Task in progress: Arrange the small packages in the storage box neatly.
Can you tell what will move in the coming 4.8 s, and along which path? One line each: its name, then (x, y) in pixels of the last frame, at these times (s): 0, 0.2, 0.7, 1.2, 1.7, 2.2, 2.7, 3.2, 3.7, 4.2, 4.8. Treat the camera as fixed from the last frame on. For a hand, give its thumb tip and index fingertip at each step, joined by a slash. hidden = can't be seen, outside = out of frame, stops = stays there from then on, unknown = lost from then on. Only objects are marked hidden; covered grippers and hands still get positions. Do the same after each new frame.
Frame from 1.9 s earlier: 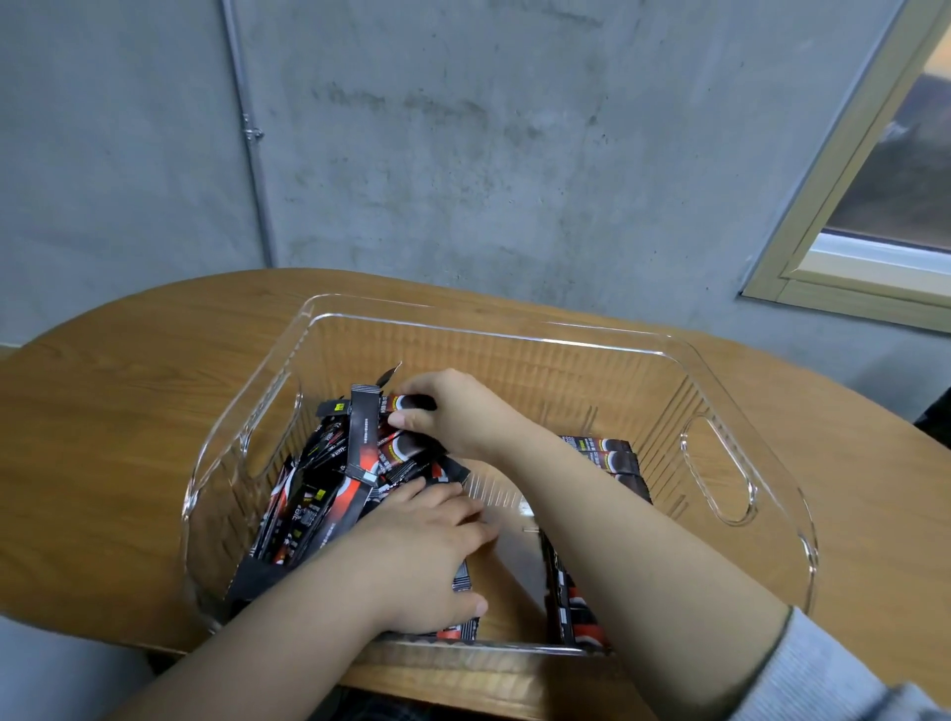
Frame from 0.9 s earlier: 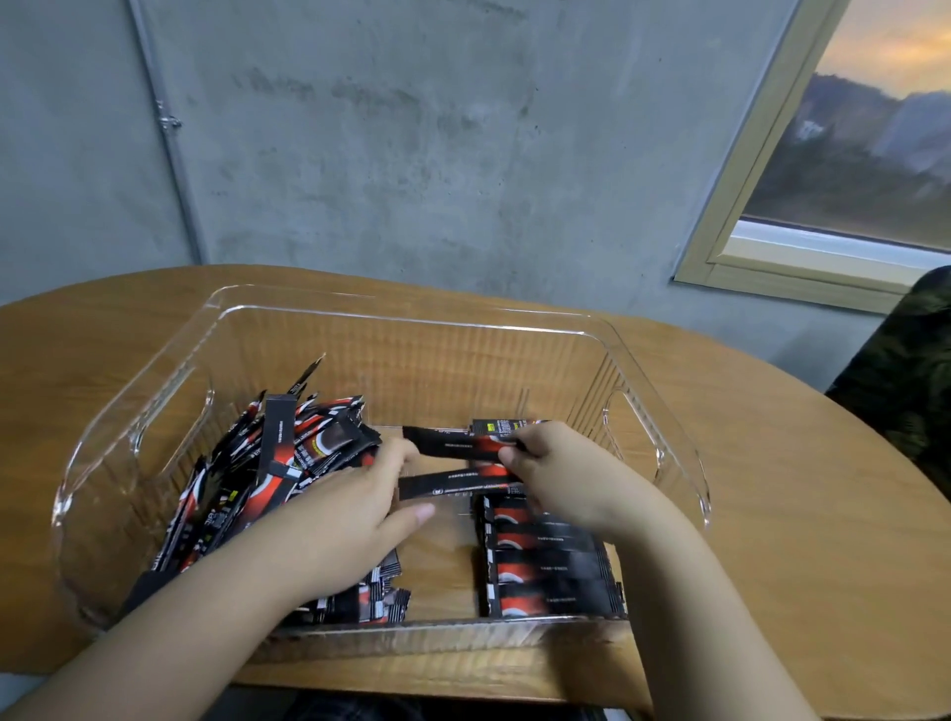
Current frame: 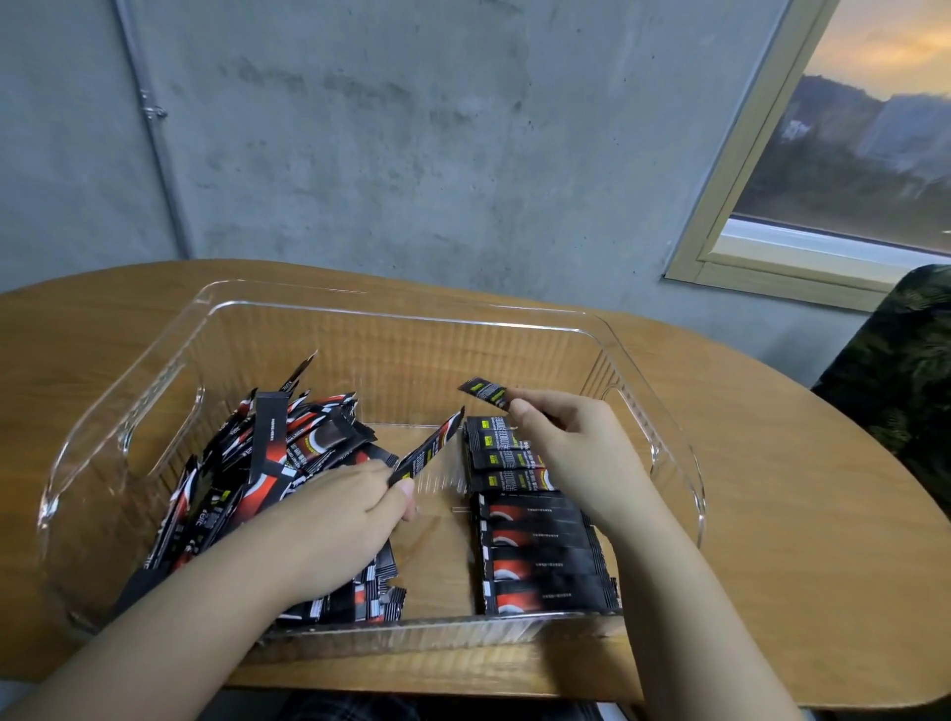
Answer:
black and red coffee stick packet: (502, 398) (510, 415) (519, 502) (512, 506) (504, 510) stops
black and red coffee stick packet: (426, 449) (424, 456) (416, 464) (432, 466) (500, 471) (512, 533) (511, 535) (515, 537) stops
black and red coffee stick packet: hidden hidden hidden hidden hidden hidden hidden hidden hidden (416, 554) (429, 488)
left hand: (412, 466)/(425, 506) (410, 464)/(420, 505) (406, 468)/(405, 514) (416, 469)/(409, 529) (421, 474)/(422, 508) (420, 480)/(408, 516) (422, 483)/(411, 522) (401, 483)/(408, 495) (363, 495)/(390, 447) (375, 498)/(398, 541) (416, 515)/(387, 533)
right hand: (515, 402)/(500, 388) (547, 420)/(527, 398) (576, 472)/(549, 460) (452, 466)/(433, 418) (483, 460)/(502, 446) (516, 537)/(519, 482) (522, 498)/(464, 478) (506, 501)/(442, 487) (379, 600)/(387, 589) (452, 515)/(447, 523) (480, 449)/(480, 456)

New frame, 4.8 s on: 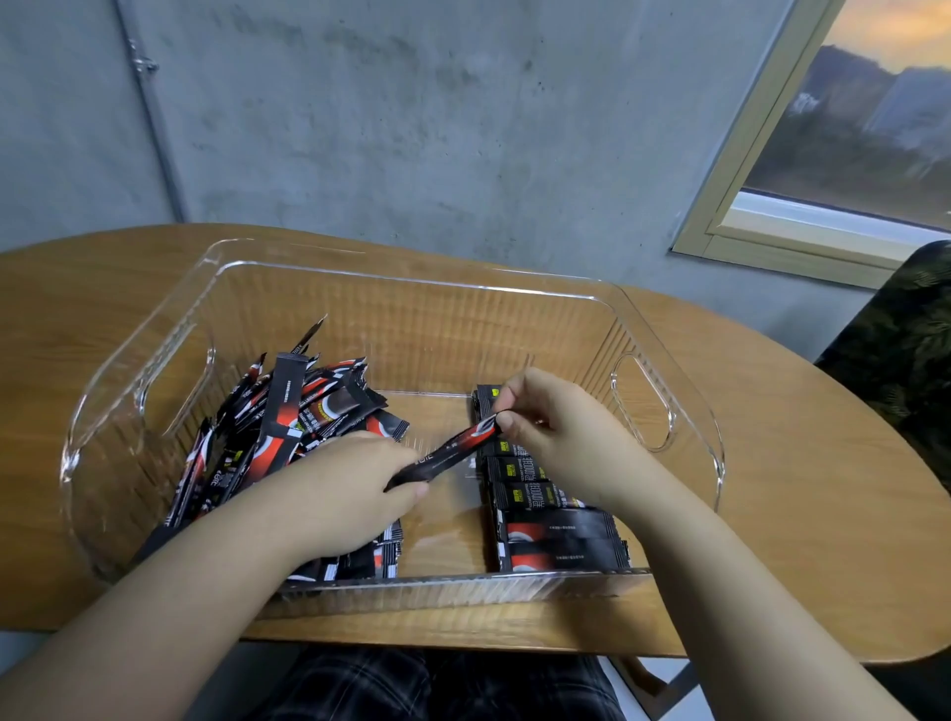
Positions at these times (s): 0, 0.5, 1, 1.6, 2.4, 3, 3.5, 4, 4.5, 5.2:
black and red coffee stick packet: (449, 450) (467, 450) (489, 474) (549, 524) (549, 524) (545, 528) (551, 526) (556, 523) (556, 523) hidden
black and red coffee stick packet: (443, 461) (456, 463) (457, 458) (450, 487) (565, 552) (566, 555) (566, 555) (566, 555) (566, 555) hidden
heap of black and red coffee packets: (264, 450) (264, 450) (264, 450) (264, 450) (264, 450) (264, 450) (264, 450) (264, 450) (264, 450) (325, 449)
left hand: (430, 479)/(401, 496) (398, 460)/(403, 472) (376, 459)/(441, 415) (363, 464)/(401, 472) (433, 468)/(438, 462) (434, 471)/(441, 461) (435, 472)/(439, 463) (441, 475)/(444, 470) (489, 502)/(482, 464) (459, 480)/(459, 450)
right hand: (496, 414)/(497, 420) (509, 393)/(483, 432) (532, 439)/(511, 451) (485, 455)/(498, 461) (552, 528)/(562, 507) (523, 502)/(491, 494) (521, 512)/(475, 532) (569, 428)/(529, 416) (622, 424)/(584, 421) (490, 417)/(467, 395)

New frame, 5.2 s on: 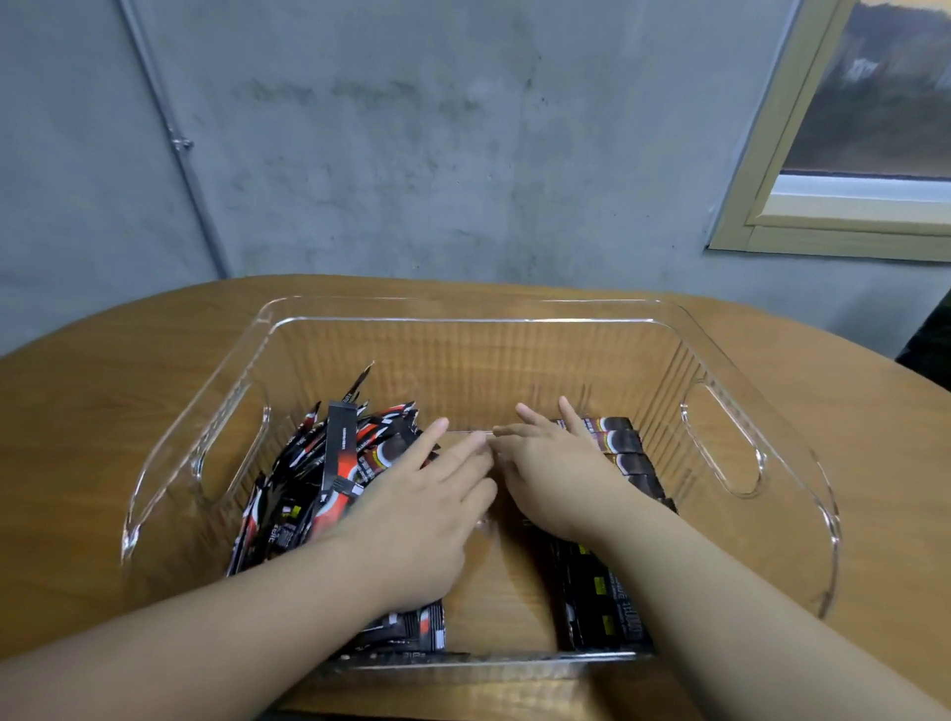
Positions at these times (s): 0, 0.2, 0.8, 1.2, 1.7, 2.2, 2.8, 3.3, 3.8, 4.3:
heap of black and red coffee packets: (324, 498) (324, 497) (321, 493) (318, 489) (310, 483) (292, 467) (285, 493) stops
black and red coffee stick packet: hidden hidden hidden hidden hidden (293, 642) (293, 642) (297, 666) (386, 601) (471, 418)
left hand: (465, 524)/(471, 488) (469, 521)/(499, 453) (452, 510)/(440, 483) (447, 491)/(475, 416) (424, 497)/(424, 452) (437, 537)/(410, 485) (448, 523)/(411, 487) (412, 531)/(414, 481) (432, 508)/(414, 481) (453, 523)/(428, 477)
right hand: (498, 452)/(476, 428) (480, 476)/(481, 460) (477, 493)/(486, 441) (479, 483)/(492, 439) (485, 484)/(494, 434) (490, 492)/(496, 436) (494, 482)/(496, 439) (370, 563)/(414, 625) (451, 537)/(467, 573) (515, 385)/(515, 375)

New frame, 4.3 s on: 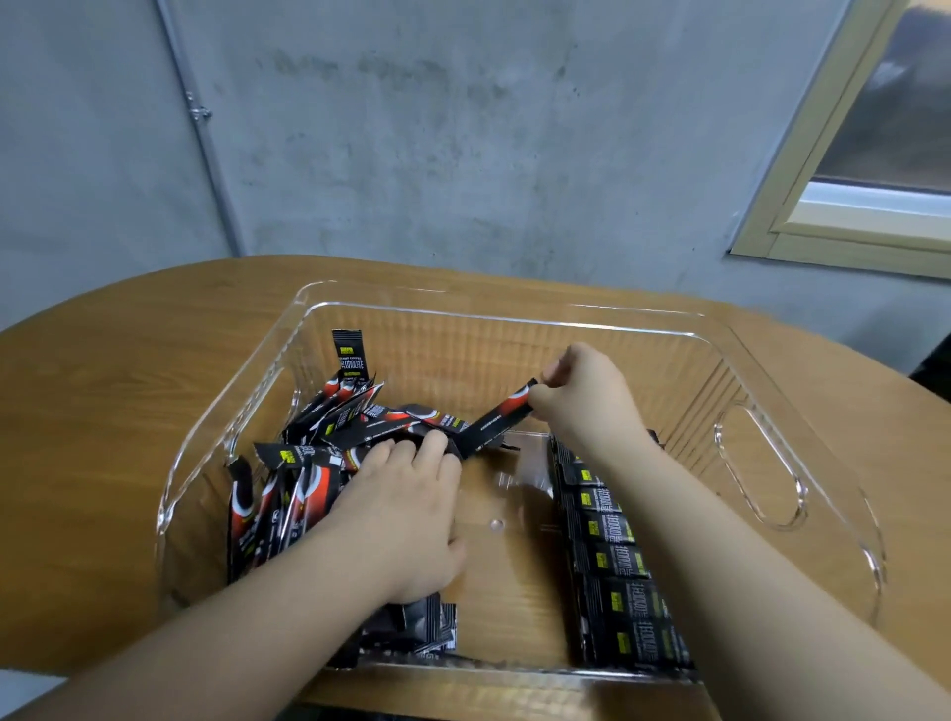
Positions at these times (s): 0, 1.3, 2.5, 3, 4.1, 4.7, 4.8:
black and red coffee stick packet: (498, 419) (458, 431) (466, 450) (470, 456) (468, 464) (461, 468) (461, 462)
left hand: (474, 523)/(449, 474) (465, 501)/(458, 423) (453, 489)/(433, 424) (459, 480)/(443, 415) (453, 487)/(415, 424) stops
right hand: (542, 387)/(543, 377) (464, 460)/(473, 411) (487, 451)/(483, 439) (506, 458)/(492, 437) (496, 444)/(492, 439) (500, 496)/(493, 491) (501, 488)/(491, 476)

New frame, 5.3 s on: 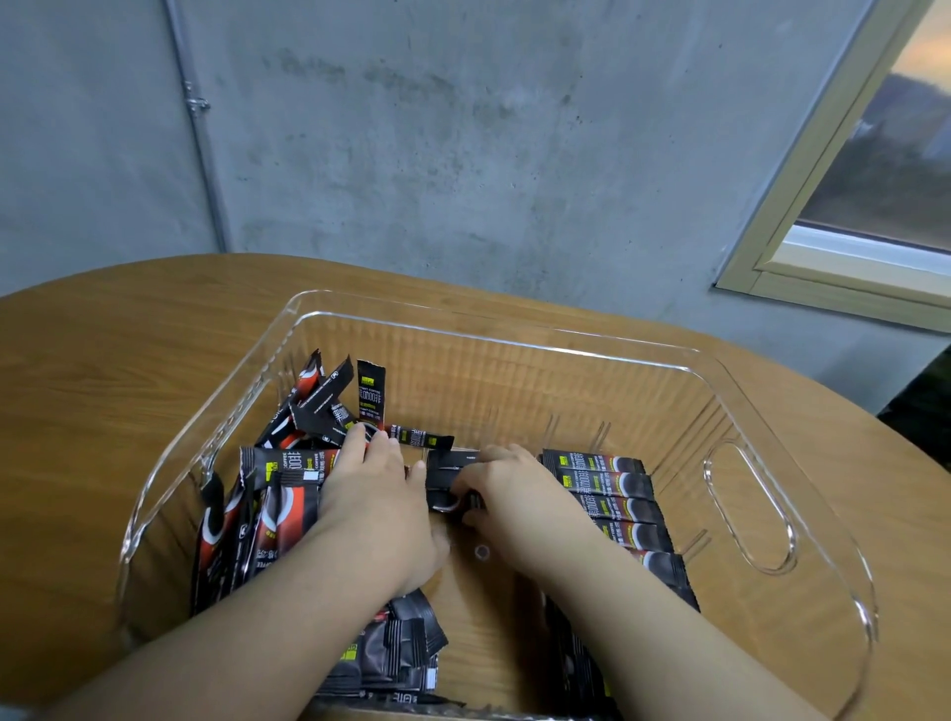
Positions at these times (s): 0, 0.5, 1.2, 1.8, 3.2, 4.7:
heap of black and red coffee packets: (285, 508) (284, 510) (291, 510) (285, 510) (282, 505) (261, 499)
black and red coffee stick packet: (450, 480) (457, 479) (469, 489) stops
black and red coffee stick packet: (412, 439) (412, 439) (459, 423) (459, 509) (459, 523) (444, 532)
left hand: (444, 514)/(427, 442) (434, 513)/(420, 433) (432, 517)/(418, 440) (415, 510)/(420, 435) (411, 500)/(422, 439) (439, 606)/(423, 481)
right hand: (467, 528)/(443, 486) (465, 493)/(461, 466) (514, 420)/(494, 427) (479, 519)/(495, 520) (458, 530)/(452, 505) (447, 537)/(447, 519)

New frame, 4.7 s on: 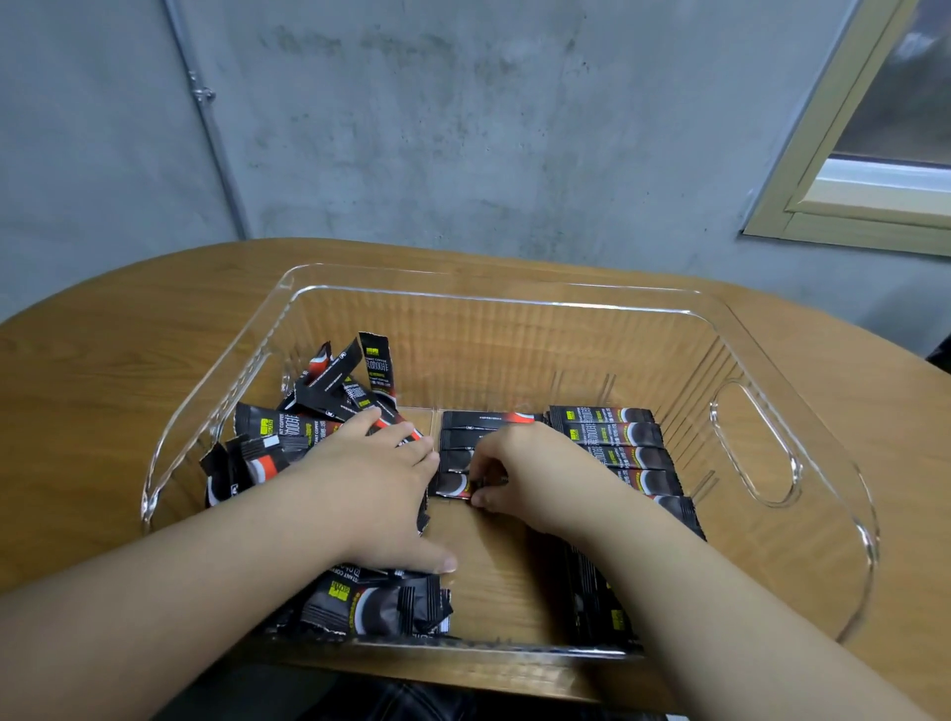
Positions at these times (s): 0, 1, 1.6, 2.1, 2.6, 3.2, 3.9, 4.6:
heap of black and red coffee packets: (290, 461) (283, 456) (278, 455) (277, 454) (280, 464) (270, 456) stops
black and red coffee stick packet: hidden (431, 513) (439, 506) (465, 523) (459, 500) stops
black and red coffee stick packet: hidden (424, 558) (473, 603) stops
left hand: (461, 552)/(442, 441) (455, 456)/(437, 450) (453, 539)/(436, 452) (433, 533)/(433, 456) (466, 543)/(430, 442) (402, 525)/(419, 445) (421, 493)/(406, 491) (415, 487)/(417, 473)
right hand: (466, 491)/(466, 475) (454, 540)/(458, 538) (445, 531)/(454, 505) (464, 532)/(493, 526) (459, 511)/(449, 478) (451, 496)/(453, 476) stops

